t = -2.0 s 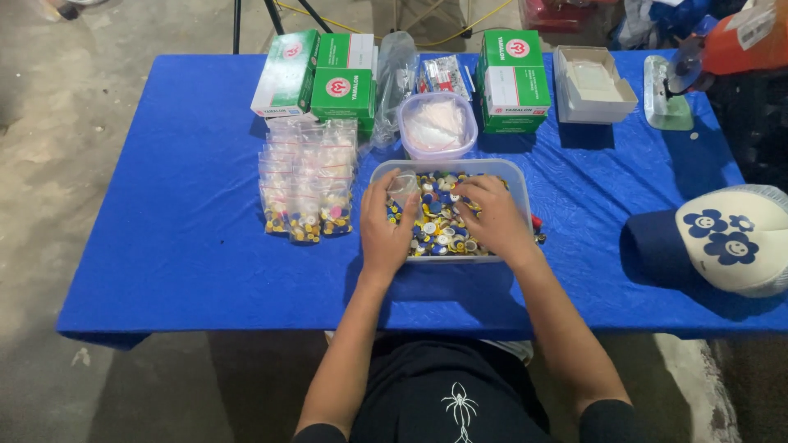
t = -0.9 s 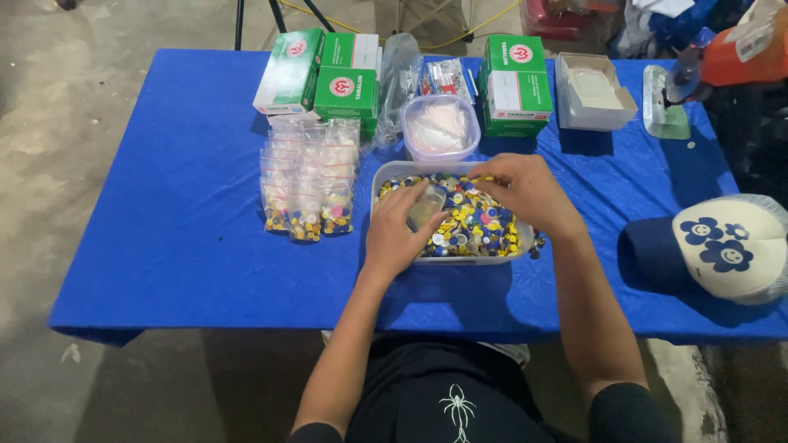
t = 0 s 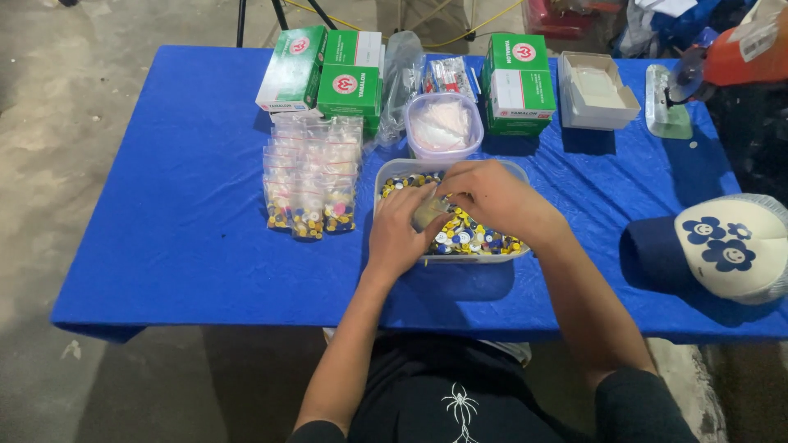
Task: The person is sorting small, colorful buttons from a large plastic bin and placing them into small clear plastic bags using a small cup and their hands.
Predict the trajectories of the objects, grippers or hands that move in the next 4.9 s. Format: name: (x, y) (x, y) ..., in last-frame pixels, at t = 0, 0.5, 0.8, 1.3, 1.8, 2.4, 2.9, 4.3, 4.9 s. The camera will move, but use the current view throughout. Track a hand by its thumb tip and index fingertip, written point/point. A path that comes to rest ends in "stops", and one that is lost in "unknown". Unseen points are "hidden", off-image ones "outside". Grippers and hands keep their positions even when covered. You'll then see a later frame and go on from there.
small clear zip bag: (428, 210) (429, 211) (429, 210) (422, 209) (424, 209) (424, 210) (448, 207) (423, 196) (424, 197)
left hand: (453, 217)/(437, 183) (454, 217)/(438, 185) (453, 218)/(435, 189) (447, 209)/(416, 203) (447, 211)/(418, 203) (447, 213)/(416, 202) (455, 230)/(429, 204) (438, 204)/(424, 179) (437, 207)/(422, 180)
right hand: (448, 197)/(440, 201) (444, 198)/(433, 196) (450, 188)/(432, 184) (417, 346)/(414, 346) (417, 368)/(421, 373) (453, 263)/(439, 259) (441, 224)/(445, 215) (483, 206)/(479, 187) (459, 208)/(453, 195)

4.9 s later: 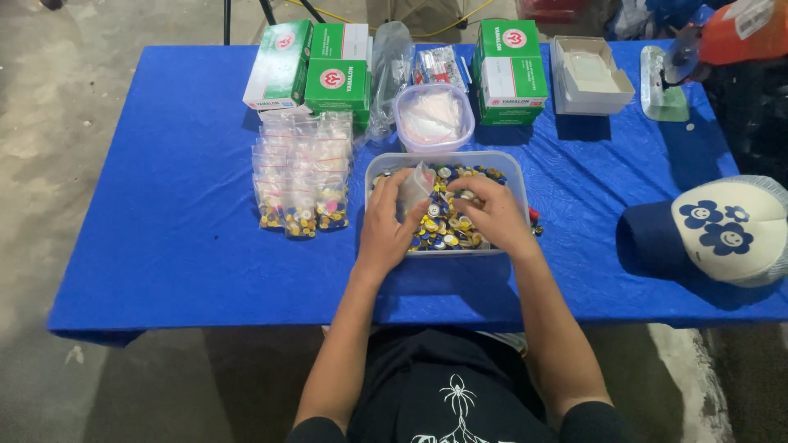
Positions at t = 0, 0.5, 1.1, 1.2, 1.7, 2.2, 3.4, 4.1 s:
small clear zip bag: (415, 190) (420, 196) (421, 197) (420, 196) (423, 194) (424, 201) (423, 206) (415, 211)
left hand: (429, 199)/(413, 172) (436, 207)/(420, 180) (438, 205)/(413, 174) (437, 205)/(415, 174) (440, 206)/(419, 175) (440, 210)/(420, 179) (446, 213)/(427, 179) (438, 212)/(403, 203)
right hand: (452, 199)/(446, 186) (462, 196)/(451, 178) (456, 205)/(445, 190) (459, 200)/(445, 188) (457, 198)/(449, 193) (459, 196)/(447, 194) (445, 191)/(425, 193) (424, 247)/(432, 192)

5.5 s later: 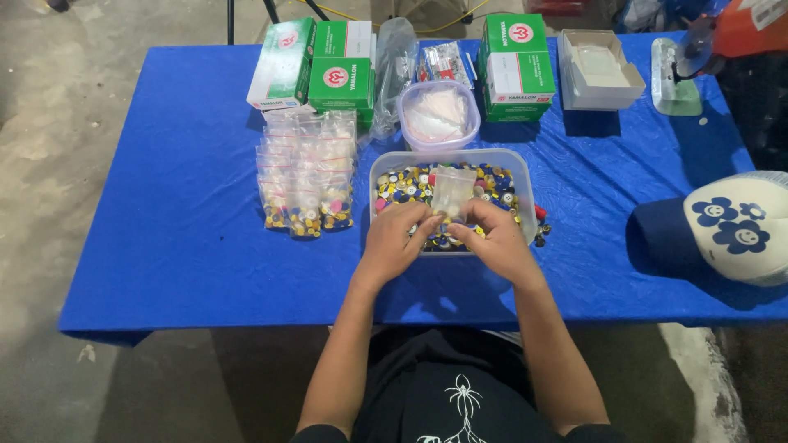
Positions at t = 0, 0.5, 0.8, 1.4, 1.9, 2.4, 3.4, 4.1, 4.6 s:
small clear zip bag: (452, 194) (442, 210) (442, 209) (408, 187) (401, 193) (386, 198) (410, 185) (410, 182) (417, 184)
left hand: (441, 219)/(431, 227) (448, 224)/(429, 226) (455, 233)/(422, 230) (426, 205)/(410, 204) (420, 205)/(406, 204) (412, 196)/(403, 199) (423, 187)/(413, 162) (425, 185)/(407, 162) (434, 191)/(417, 166)
right hand: (449, 225)/(451, 223) (442, 237)/(449, 232) (443, 237)/(451, 234) (437, 221)/(433, 232) (425, 223)/(423, 193) (471, 196)/(459, 182) (422, 218)/(421, 204) (428, 202)/(419, 199) (429, 202)/(424, 201)

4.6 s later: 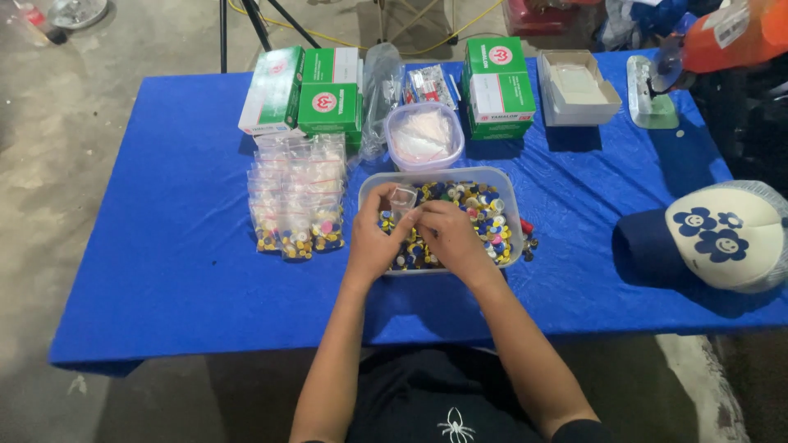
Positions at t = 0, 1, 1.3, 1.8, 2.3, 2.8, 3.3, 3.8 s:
small clear zip bag: (401, 204) (412, 220) (412, 219) (413, 219) (402, 228) (439, 202) (434, 206) (429, 205)
left hand: (418, 210)/(401, 187) (431, 228)/(418, 203) (432, 229)/(417, 204) (433, 231)/(417, 204) (419, 222)/(391, 229) (430, 233)/(420, 218) (426, 225)/(419, 218) (422, 221)/(413, 225)
right hand: (415, 220)/(410, 220) (424, 200)/(410, 193) (426, 202)/(414, 194) (423, 200)/(411, 193) (405, 263)/(408, 201) (428, 228)/(425, 205) (425, 225)/(422, 213) (430, 226)/(431, 230)

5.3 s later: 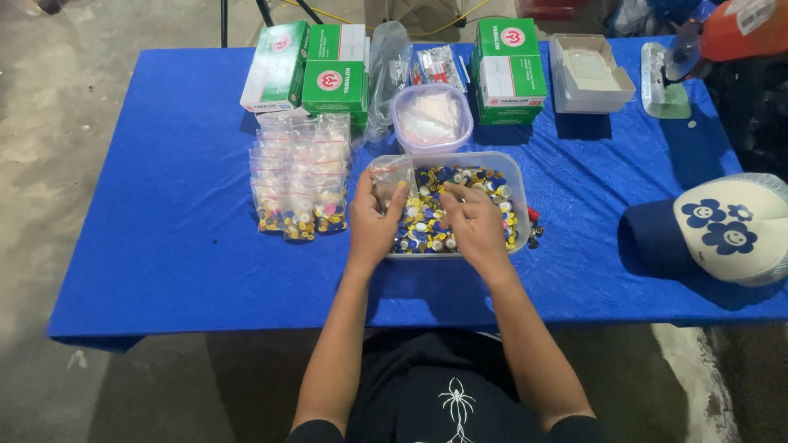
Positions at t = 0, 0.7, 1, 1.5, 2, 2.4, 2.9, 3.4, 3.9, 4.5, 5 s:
small clear zip bag: (392, 181) (385, 179) (391, 179) (388, 180) (395, 183) (410, 188) (405, 192) (408, 196) (415, 205) (423, 208) (423, 211)
left hand: (404, 187)/(392, 171) (396, 187)/(384, 173) (403, 185)/(390, 169) (401, 185)/(388, 167) (409, 186)/(393, 165) (427, 192)/(419, 173) (419, 196)/(406, 197) (426, 215)/(415, 169) (443, 216)/(427, 186) (450, 227)/(432, 180) (448, 225)/(436, 185)
right hand: (444, 194)/(436, 224) (422, 196)/(425, 178) (448, 209)/(433, 196) (435, 195)/(419, 188) (429, 214)/(421, 210) (454, 205)/(452, 194) (454, 211)/(449, 198) (461, 208)/(457, 193) (466, 198)/(459, 184) (451, 202)/(425, 180) (442, 194)/(418, 187)

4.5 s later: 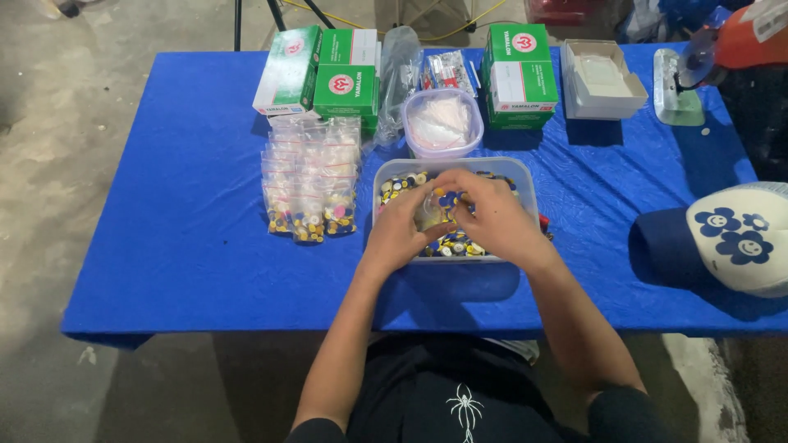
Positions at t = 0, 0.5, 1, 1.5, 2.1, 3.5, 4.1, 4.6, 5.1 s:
small clear zip bag: (431, 212) (432, 215) (432, 217) (421, 216) (457, 189) (443, 193) (395, 178) (418, 193) (430, 205)
left hand: (458, 231)/(441, 184) (456, 230)/(445, 189) (454, 233)/(442, 190) (446, 215)/(413, 212) (448, 219)/(425, 184) (443, 214)/(426, 212) (403, 192)/(394, 195) (409, 207)/(399, 193) (445, 225)/(428, 181)
right hand: (460, 206)/(434, 184) (451, 198)/(426, 191) (436, 201)/(422, 190) (435, 237)/(436, 179) (450, 219)/(443, 209) (447, 217)/(445, 203) (418, 201)/(414, 193) (424, 210)/(418, 203) (464, 170)/(451, 158)

